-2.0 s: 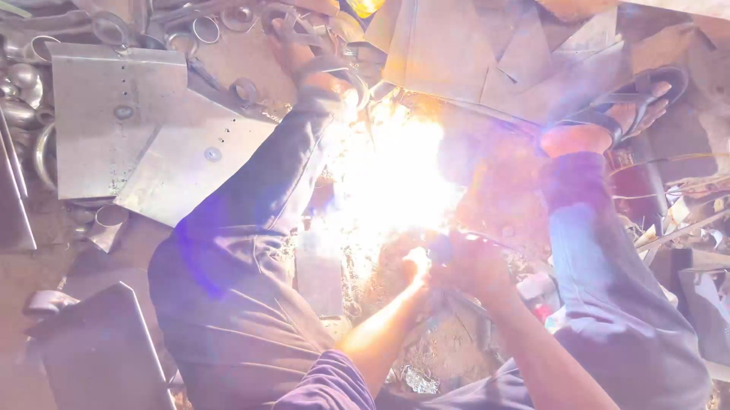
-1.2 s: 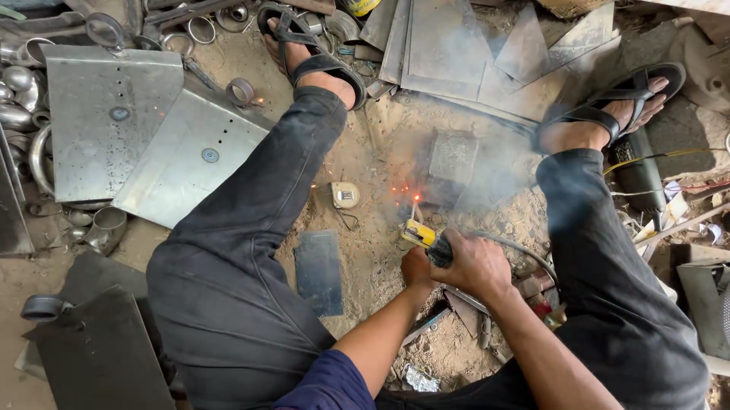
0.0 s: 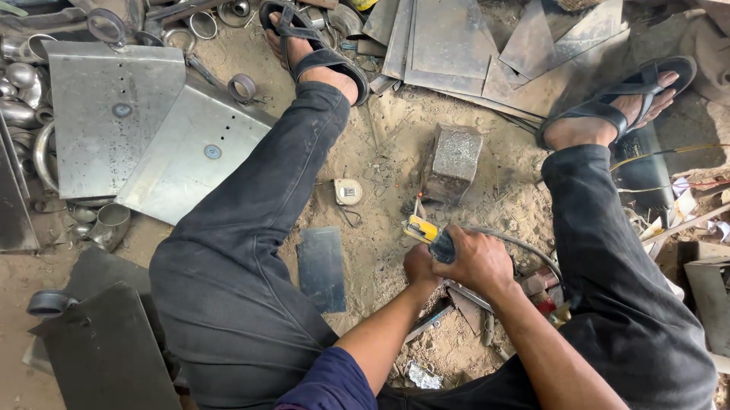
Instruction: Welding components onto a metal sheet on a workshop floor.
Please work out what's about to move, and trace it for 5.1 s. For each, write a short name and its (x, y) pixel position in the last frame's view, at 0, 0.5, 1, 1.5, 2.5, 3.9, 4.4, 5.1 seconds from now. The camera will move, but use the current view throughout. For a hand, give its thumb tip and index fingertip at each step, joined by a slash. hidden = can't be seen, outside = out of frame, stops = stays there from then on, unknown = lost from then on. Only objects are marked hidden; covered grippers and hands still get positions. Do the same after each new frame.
yellow and black electrode holder: (430, 235) (432, 235) (428, 234) (427, 237) (432, 234) (499, 184) stops
steel sheet with welded ring: (106, 351) (106, 351) (106, 351) (106, 351) (106, 351) (106, 351) (106, 351) (140, 342)
left hand: (444, 253)/(435, 252) (433, 247)/(434, 251) (445, 256)/(434, 252) (443, 255)/(434, 252) (439, 253)/(438, 253) (437, 281)/(416, 278) (402, 165)/(392, 164) (340, 96)/(337, 89)
right hand: (435, 265)/(453, 237) (444, 265)/(439, 245) (433, 261)/(445, 227) (435, 266)/(447, 235) (436, 262)/(451, 235) (478, 208)/(505, 202) (476, 211)/(500, 201) (478, 212)/(505, 205)

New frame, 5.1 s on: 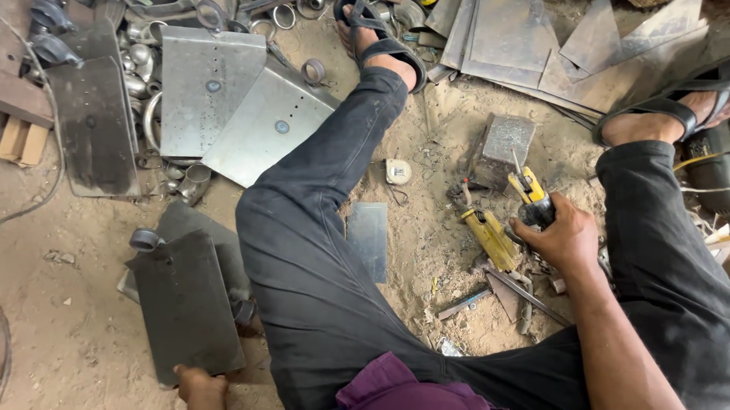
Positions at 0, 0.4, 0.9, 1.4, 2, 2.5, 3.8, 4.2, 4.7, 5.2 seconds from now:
yellow and black electrode holder: (533, 198) (536, 203) (545, 205) (549, 201) (584, 199) (618, 194) (564, 213) (560, 212) (554, 212) (553, 211)
steel sheet with welded ring: (186, 307) (195, 307) (190, 307) (179, 288) (163, 170) (432, 158) (464, 201) (465, 208) stops
left hand: (382, 100)/(379, 93) (418, 57)/(415, 44) (371, 30)/(362, 16) (357, 8)/(378, 14) (139, 180)/(182, 142) (342, 155)/(364, 159) (417, 226)/(406, 225) (419, 231)/(412, 248) (431, 238)/(416, 238) (430, 240)/(420, 242)
right hand: (513, 222)/(542, 217) (516, 227)/(545, 224) (524, 229)/(553, 222) (527, 225)/(556, 219) (551, 215)/(587, 220) (578, 202)/(609, 212) (532, 232)/(565, 240) (530, 230)/(559, 237) (524, 230)/(554, 235) (525, 231)/(551, 238)

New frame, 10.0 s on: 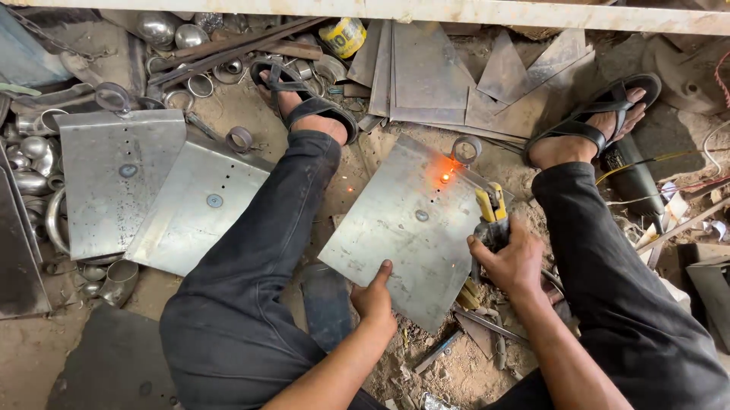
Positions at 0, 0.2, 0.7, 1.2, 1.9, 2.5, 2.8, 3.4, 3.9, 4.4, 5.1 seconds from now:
yellow and black electrode holder: (492, 216) (488, 218) (487, 217) (494, 215) (485, 217) (489, 218) (486, 217) (487, 217) (492, 213) (508, 205) (488, 216)
right hand: (471, 239)/(498, 231) (469, 240)/(493, 237) (466, 239)/(487, 230) (474, 238)/(499, 238) (467, 242)/(490, 235) (469, 241)/(495, 234) (468, 241)/(493, 236) (469, 241)/(491, 238) (472, 238)/(492, 237) (491, 224)/(494, 224) (472, 246)/(488, 232)

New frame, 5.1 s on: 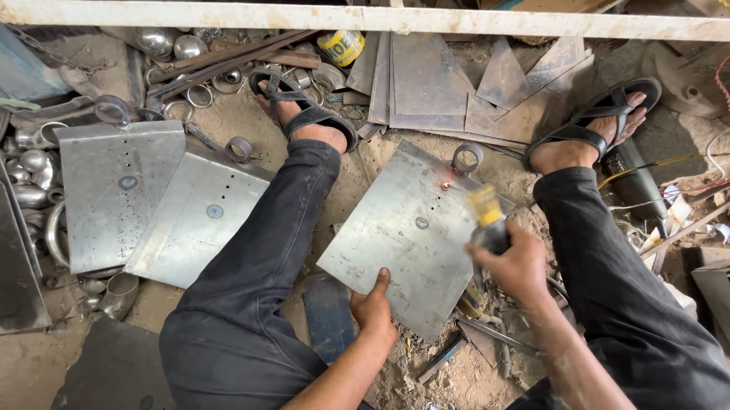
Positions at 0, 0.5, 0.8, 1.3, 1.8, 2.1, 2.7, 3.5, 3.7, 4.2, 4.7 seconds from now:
right hand: (472, 250)/(489, 235) (479, 243)/(503, 240) (477, 244)/(502, 238) (475, 244)/(495, 240) stops

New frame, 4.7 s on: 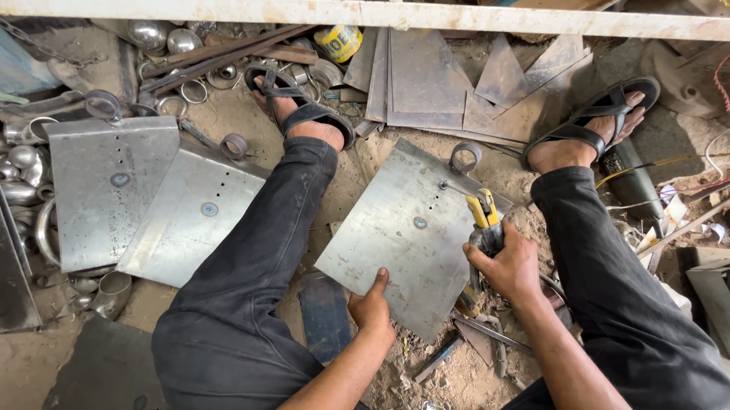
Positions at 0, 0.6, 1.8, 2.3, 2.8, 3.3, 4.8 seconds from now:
yellow and black electrode holder: (485, 221) (489, 221) (483, 218) (479, 218) (481, 219) (482, 219) (495, 205)
left hand: (382, 271)/(373, 276) (382, 271)/(374, 274) (378, 267)/(369, 263) (377, 266)/(369, 265) (376, 267)/(368, 267) (375, 267)/(364, 264) (371, 264)/(360, 264)
right hand: (467, 247)/(489, 239) (470, 245)/(492, 237) (465, 245)/(490, 236) (461, 244)/(484, 238) (462, 245)/(485, 239) (462, 245)/(485, 239) (474, 228)/(498, 230)

